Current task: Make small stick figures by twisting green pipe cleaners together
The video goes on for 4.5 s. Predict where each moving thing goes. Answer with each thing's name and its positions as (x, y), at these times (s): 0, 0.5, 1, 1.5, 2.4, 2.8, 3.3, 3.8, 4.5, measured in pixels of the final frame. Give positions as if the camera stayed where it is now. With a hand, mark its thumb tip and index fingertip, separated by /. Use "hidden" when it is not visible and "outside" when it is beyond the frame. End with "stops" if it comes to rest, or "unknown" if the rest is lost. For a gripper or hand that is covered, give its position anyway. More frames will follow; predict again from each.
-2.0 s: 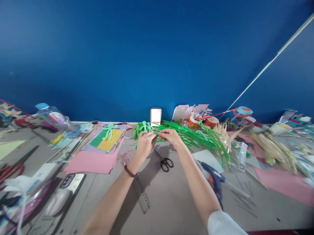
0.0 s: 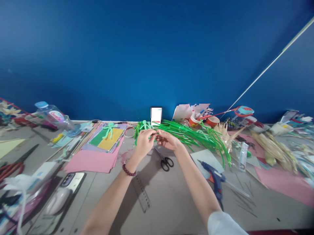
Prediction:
right hand: (158, 132)/(157, 133) (159, 130)/(159, 132) (158, 132)/(158, 133) (158, 130)/(159, 131) (165, 125)/(167, 128) (167, 125)/(169, 128) (169, 125)/(171, 128) (170, 124)/(173, 128) (172, 124)/(174, 127)

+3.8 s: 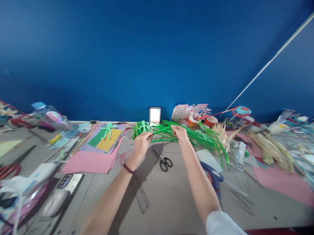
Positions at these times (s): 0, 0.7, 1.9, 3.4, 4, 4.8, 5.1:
left hand: (153, 135)/(155, 133) (150, 136)/(155, 132) (148, 130)/(145, 127) (154, 133)/(155, 131) (152, 137)/(156, 134) (152, 135)/(152, 139) (151, 134)/(149, 138)

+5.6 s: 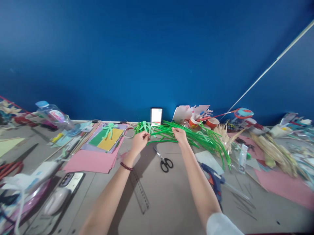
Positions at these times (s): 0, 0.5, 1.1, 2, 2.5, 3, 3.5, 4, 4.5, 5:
short green pipe cleaner: (161, 133) (161, 133) (162, 134) (162, 133) (162, 134) (160, 134) (157, 136) (156, 135) (154, 133) (153, 132)
left hand: (149, 135)/(150, 138) (148, 135)/(149, 137) (150, 136)/(152, 137) (151, 134)/(152, 136) (154, 136)/(155, 137) (150, 133)/(151, 133) (156, 136)/(157, 136) (155, 134)/(155, 138) (154, 133)/(153, 136) (153, 132)/(152, 135)
right hand: (171, 127)/(171, 130) (172, 128)/(171, 132) (173, 128)/(172, 131) (174, 127)/(172, 131) (171, 127)/(170, 131) (170, 130)/(169, 131) (159, 137)/(158, 142) (158, 136)/(156, 139) (156, 134)/(155, 137) (155, 133)/(154, 136)

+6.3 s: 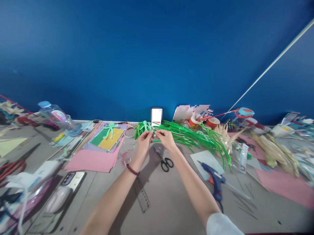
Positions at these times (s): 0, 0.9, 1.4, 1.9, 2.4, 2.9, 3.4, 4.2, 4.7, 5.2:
left hand: (153, 132)/(152, 134) (142, 127)/(141, 129) (148, 128)/(147, 131) (151, 131)/(150, 132) (151, 130)/(152, 133) (150, 129)/(151, 134) (153, 133)/(151, 137) (152, 132)/(151, 136) (149, 133)/(148, 136) (147, 132)/(146, 137)
right hand: (155, 132)/(154, 135) (156, 134)/(154, 137) (157, 134)/(156, 137) (157, 134)/(155, 132) (156, 134)/(152, 132) (156, 134)/(153, 134) (156, 135)/(153, 135) (156, 135)/(153, 135) (160, 135)/(159, 139) (164, 135)/(164, 139)

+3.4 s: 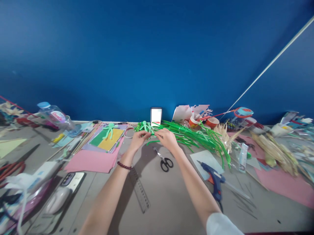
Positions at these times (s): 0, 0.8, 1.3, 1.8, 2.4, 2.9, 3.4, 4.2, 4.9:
short green pipe cleaner: (153, 134) (153, 134) (153, 135) (155, 136) (155, 135) (159, 140) (155, 144) stops
long green pipe cleaner: (158, 142) (158, 142) (158, 142) (158, 142) (158, 142) (158, 142) (160, 142) (161, 132) (159, 132)
left hand: (152, 133)/(151, 137) (151, 132)/(150, 137) (149, 133)/(148, 136) (147, 133)/(145, 137) (146, 132)/(143, 138) (148, 135)/(147, 139) (149, 142)/(150, 143) (149, 132)/(148, 134) (143, 133)/(142, 136)
right hand: (156, 135)/(153, 135) (155, 135)/(153, 135) (160, 135)/(158, 139) (163, 135)/(163, 139) (164, 133)/(164, 137) (171, 138)/(169, 140) (168, 144)/(167, 145) (176, 126)/(171, 129) (184, 120)/(180, 124)

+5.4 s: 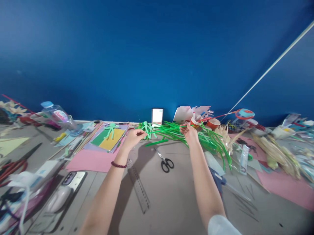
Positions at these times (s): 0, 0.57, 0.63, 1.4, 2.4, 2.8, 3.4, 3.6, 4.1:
long green pipe cleaner: (162, 131) (161, 127) (161, 127) (159, 128) (160, 128) (160, 128) (159, 126) (158, 126) (156, 127)
left hand: (148, 134)/(146, 136) (145, 128)/(145, 127) (145, 128)/(145, 126) (145, 128)/(144, 127) (142, 127)/(139, 129) (142, 127)/(139, 130) (137, 125)/(136, 127) (135, 125)/(135, 125) (134, 124)/(133, 123)
right hand: (188, 120)/(185, 125) (185, 121)/(181, 125) (185, 121)/(181, 125) (182, 122)/(180, 126) (182, 123)/(180, 126) (181, 123)/(180, 127) (181, 122)/(179, 124) (181, 122)/(180, 122) (180, 122)/(180, 120)

